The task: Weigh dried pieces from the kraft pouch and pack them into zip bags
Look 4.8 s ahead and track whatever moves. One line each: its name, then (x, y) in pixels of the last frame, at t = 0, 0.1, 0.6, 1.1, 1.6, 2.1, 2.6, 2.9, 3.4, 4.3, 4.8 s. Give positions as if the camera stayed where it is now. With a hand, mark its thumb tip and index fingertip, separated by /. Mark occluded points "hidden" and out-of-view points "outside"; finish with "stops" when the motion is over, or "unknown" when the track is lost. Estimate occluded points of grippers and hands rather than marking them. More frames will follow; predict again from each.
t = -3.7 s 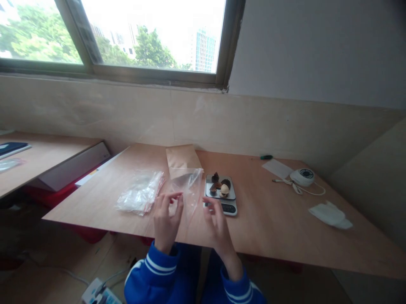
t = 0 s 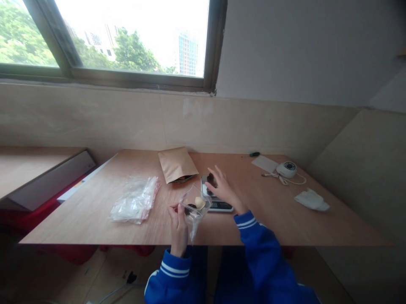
clear zip bag with red seal: (195, 214) (195, 214) (193, 213) (192, 212) (187, 210) (201, 209) (212, 210) (211, 211) (216, 212) (212, 222) (208, 222)
pale round dried piece: (199, 202) (199, 202) (198, 201) (198, 201) (201, 203) (205, 205) (210, 208) (210, 206) (219, 211) (215, 221) (210, 222)
dark dried pieces: (211, 180) (210, 181) (213, 180) (200, 185) (185, 202) (199, 211) (218, 213) (216, 221) (228, 223) (226, 232) (219, 233)
right hand: (206, 182)/(207, 168) (204, 185)/(205, 171) (212, 180)/(210, 180) (190, 187)/(190, 188) (197, 187)/(192, 180) (208, 203)/(214, 181) (225, 202)/(219, 195) (224, 203)/(220, 207) (240, 201)/(234, 205) (239, 208)/(231, 209) (232, 216)/(226, 212)

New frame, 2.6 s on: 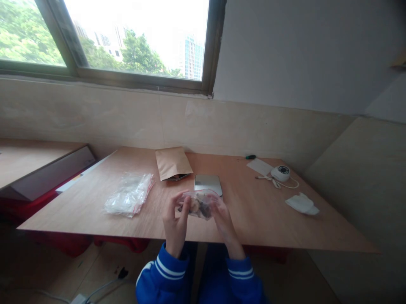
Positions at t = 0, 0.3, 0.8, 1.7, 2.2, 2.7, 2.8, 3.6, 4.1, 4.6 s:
clear zip bag with red seal: (199, 206) (197, 207) (200, 208) (197, 217) (193, 218) (197, 220) (198, 218) (198, 221) (198, 217) (196, 221)
pale round dried piece: (195, 203) (195, 202) (203, 206) (199, 216) (194, 217) (200, 216) (200, 214) (200, 217) (198, 216) (197, 217)
dark dried pieces: (204, 209) (200, 215) (210, 217) (209, 227) (202, 227) (209, 225) (209, 223) (210, 227) (207, 223) (206, 225)
left hand: (187, 198)/(185, 195) (181, 200)/(181, 200) (179, 198)/(182, 199) (173, 202)/(176, 203) (170, 200)/(171, 202) (175, 203)/(175, 204) (175, 202)/(176, 204) (175, 204)/(175, 205) (180, 205)/(179, 204) (176, 207)/(176, 208)
right hand: (211, 200)/(207, 193) (209, 200)/(207, 204) (224, 198)/(218, 203) (223, 205)/(217, 206) (217, 213)/(212, 209) (222, 207)/(219, 206) (223, 207)/(219, 206) (224, 211)/(220, 210) (215, 210)/(214, 208) (216, 211)/(214, 208)

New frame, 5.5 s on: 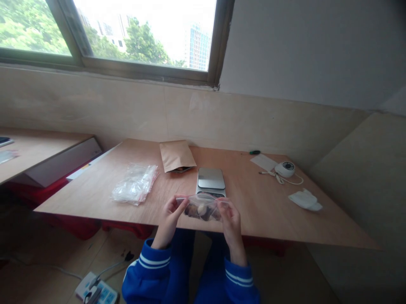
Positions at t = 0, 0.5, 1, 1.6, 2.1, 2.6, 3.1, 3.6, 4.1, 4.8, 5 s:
clear zip bag with red seal: (202, 210) (202, 216) stops
pale round dried piece: (202, 209) (202, 212) (203, 215) (203, 219) (202, 219) (202, 219) (201, 219) (201, 221) (203, 220) stops
dark dried pieces: (211, 215) (210, 219) (213, 222) (212, 224) (210, 226) (210, 226) hidden hidden hidden hidden hidden
left hand: (186, 201)/(187, 200) (186, 202)/(185, 203) (189, 207)/(188, 207) (188, 208)/(187, 210) (194, 210)/(193, 211) (194, 210)/(193, 211) (194, 209)/(192, 212) (198, 213)/(197, 214) (200, 212)/(200, 211) (202, 211)/(202, 211) (198, 207)/(201, 210)
right hand: (218, 203)/(217, 201) (220, 206)/(220, 209) (222, 209)/(220, 208) (218, 211)/(219, 217) (214, 213)/(214, 213) (212, 213)/(214, 217) (211, 214)/(212, 217) (207, 214)/(207, 215) (210, 211)/(210, 215) (208, 208)/(206, 214) (214, 206)/(207, 214)

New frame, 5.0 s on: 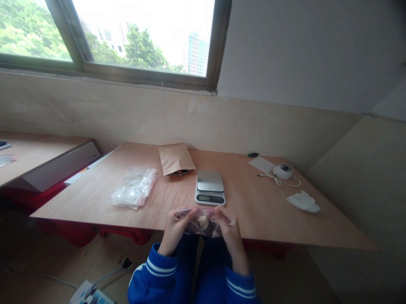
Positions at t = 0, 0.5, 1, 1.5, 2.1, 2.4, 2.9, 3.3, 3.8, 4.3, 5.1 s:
clear zip bag with red seal: (204, 221) (256, 179) (242, 186) stops
kraft paper pouch: (176, 160) (176, 160) (176, 160) (177, 157) (179, 157) (186, 167) (183, 171) (186, 168) (186, 169) (181, 167) (182, 168)
dark dried pieces: hidden (261, 188) (253, 185) (247, 184) stops
orange-brown dried pieces: hidden hidden hidden hidden hidden hidden hidden (200, 176) (209, 177) stops
left hand: (198, 210)/(201, 213) (157, 197)/(164, 200) (167, 183)/(169, 177) (174, 171)/(176, 171) (177, 167)/(179, 163) (175, 166)/(178, 163) (177, 175)/(181, 170) (176, 166)/(178, 164) (177, 166)/(179, 164) (177, 173)/(179, 169) (172, 160)/(174, 161)
right hand: (214, 209)/(207, 217) (265, 168)/(270, 170) (235, 195)/(241, 185) (207, 193)/(202, 185) (189, 195)/(180, 189) (184, 182)/(177, 177) (188, 184)/(181, 185) (207, 179)/(202, 177) (203, 184)/(196, 180) (182, 176)/(175, 177) (206, 175)/(215, 163)

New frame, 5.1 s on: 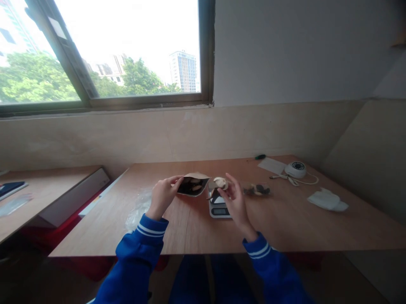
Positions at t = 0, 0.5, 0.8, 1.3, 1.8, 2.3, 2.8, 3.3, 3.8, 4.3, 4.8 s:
clear zip bag with red seal: hidden hidden hidden hidden hidden hidden hidden hidden (157, 193) (201, 207) (208, 212)
dark dried slices: (214, 195) (220, 195) (223, 196) stops
pale round dried piece: (220, 182) (222, 186) (233, 178) (229, 183) stops
left hand: (182, 178)/(183, 178) (181, 177)/(181, 177) (182, 179)/(183, 178) (183, 180)/(184, 178) (190, 193)/(189, 188) (187, 196)/(187, 191) (184, 193)/(184, 189) (170, 202)/(169, 193) (165, 203)/(160, 195) (204, 222)/(204, 208) (200, 218)/(201, 213)
right hand: (219, 188)/(225, 174) (220, 190)/(223, 183) (232, 180)/(237, 175) (231, 179)/(229, 174) (199, 199)/(192, 194) (201, 203)/(195, 198) (193, 206)/(190, 199) (208, 240)/(199, 242) (205, 229)/(197, 223) (211, 212)/(207, 211) (210, 219)/(213, 224)

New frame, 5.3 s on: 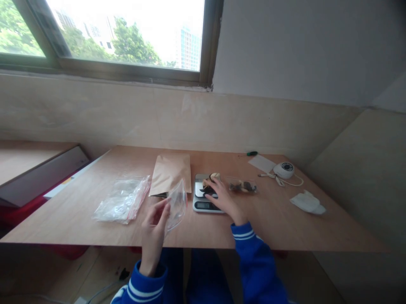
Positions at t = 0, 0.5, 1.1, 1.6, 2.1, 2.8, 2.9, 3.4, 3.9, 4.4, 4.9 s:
clear zip bag with red seal: (175, 205) (182, 204) (186, 210) (178, 217) (184, 220) (185, 226) (184, 231) (200, 224) (191, 229) (191, 230) (191, 235)
orange-brown dried pieces: (207, 183) (210, 187) (193, 197) (184, 211) (186, 221) (187, 227) (184, 235) (195, 230) (175, 238) (176, 238) (175, 245)
dark dried slices: (209, 192) (212, 189) (199, 199) (184, 217) (183, 229) (190, 235) (190, 244) (198, 233) (190, 242) (194, 240) (194, 245)
pale round dried piece: (215, 176) (215, 176) (215, 176) (214, 180) (215, 176) (191, 213) (193, 217) (206, 212) (193, 221) (199, 222) (199, 225)
left hand: (169, 206)/(169, 200) (180, 208)/(179, 210) (182, 207)/(180, 211) (163, 207)/(170, 204) (167, 207)/(175, 211) (170, 205)/(183, 205) (172, 206)/(189, 204) (179, 220)/(185, 214) (162, 208)/(166, 207) (165, 217)/(168, 218) (164, 220)/(165, 221)
right hand: (208, 194)/(205, 181) (208, 190)/(208, 184) (192, 202)/(191, 191) (208, 180)/(203, 178) (213, 179)/(213, 172) (206, 195)/(200, 185) (200, 203)/(192, 195) (224, 198)/(219, 199) (216, 208)/(211, 207) (218, 210)/(212, 204) (218, 212)/(214, 212)

